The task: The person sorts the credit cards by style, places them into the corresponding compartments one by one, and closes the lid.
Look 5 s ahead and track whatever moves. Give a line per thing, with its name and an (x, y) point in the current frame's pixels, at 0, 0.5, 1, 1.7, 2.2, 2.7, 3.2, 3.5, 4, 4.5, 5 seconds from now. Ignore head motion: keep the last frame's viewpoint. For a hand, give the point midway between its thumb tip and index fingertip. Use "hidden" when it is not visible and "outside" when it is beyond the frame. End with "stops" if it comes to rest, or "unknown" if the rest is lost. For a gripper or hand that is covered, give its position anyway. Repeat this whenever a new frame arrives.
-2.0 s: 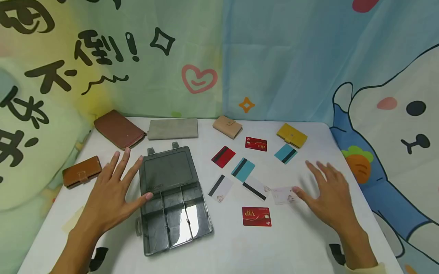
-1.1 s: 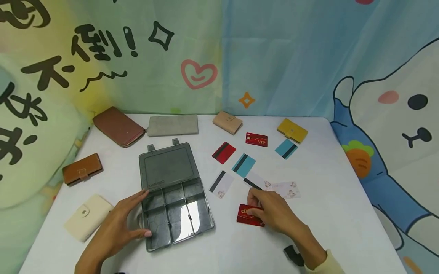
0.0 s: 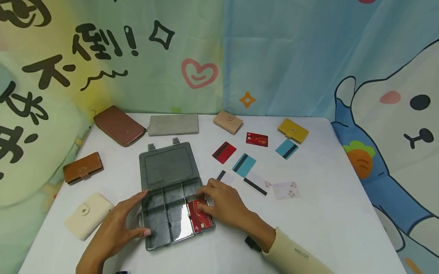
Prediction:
red card with black stripe: (224, 152) (224, 152) (225, 155) (210, 177) (200, 213) (200, 217) stops
white card with black stripe: (225, 179) (225, 179) (225, 179) (225, 179) (225, 179) (222, 182) (219, 184) (222, 184) (220, 181) (191, 203) (180, 221)
right hand: (204, 199) (219, 156) (226, 153) (213, 165) (206, 197) (208, 192) (222, 188) (223, 185) (221, 169) (201, 186) (187, 205)

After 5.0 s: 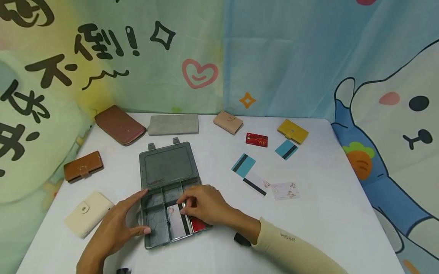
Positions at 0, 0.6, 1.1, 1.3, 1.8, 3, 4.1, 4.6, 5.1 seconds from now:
red VIP card: (257, 140) (257, 140) (256, 138) (256, 139) (252, 144) (200, 211) (199, 216) stops
right hand: (186, 204) (218, 165) (253, 138) (257, 136) (257, 137) (205, 199) (272, 149) (294, 147) (291, 153)

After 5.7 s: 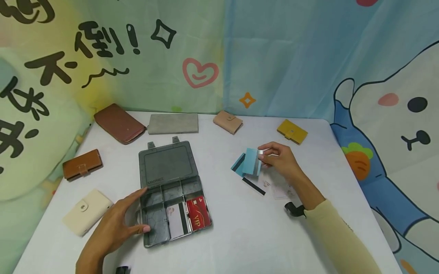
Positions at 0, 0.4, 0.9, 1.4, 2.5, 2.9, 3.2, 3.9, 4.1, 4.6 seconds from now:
blue card with black stripe: (252, 161) (208, 190) (165, 220) (158, 226) (158, 226) (158, 226) (158, 226) hidden hidden hidden
blue card with black stripe: (239, 166) (239, 166) (239, 166) (239, 166) (238, 165) (207, 175) (178, 203) (157, 225) stops
right hand: (262, 152) (218, 176) (173, 204) (187, 190) (239, 159) (215, 164) (187, 189) (177, 204) (200, 192) (253, 183)

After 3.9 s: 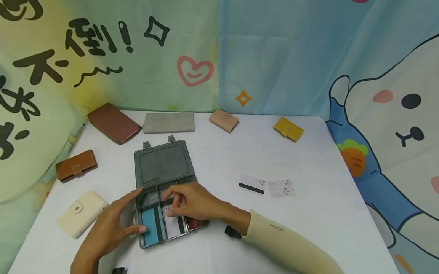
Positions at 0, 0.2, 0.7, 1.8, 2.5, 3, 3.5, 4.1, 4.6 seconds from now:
white card with black stripe: (252, 184) (252, 184) (251, 184) (183, 212) (173, 220) stops
white floral card: (281, 188) (281, 188) (281, 188) (281, 188) (281, 188) (281, 188) (279, 192) (233, 201) (177, 218)
right hand: (173, 204) (196, 191) (250, 182) (190, 197) (208, 194) (263, 184) (282, 189) (237, 188) (185, 203)

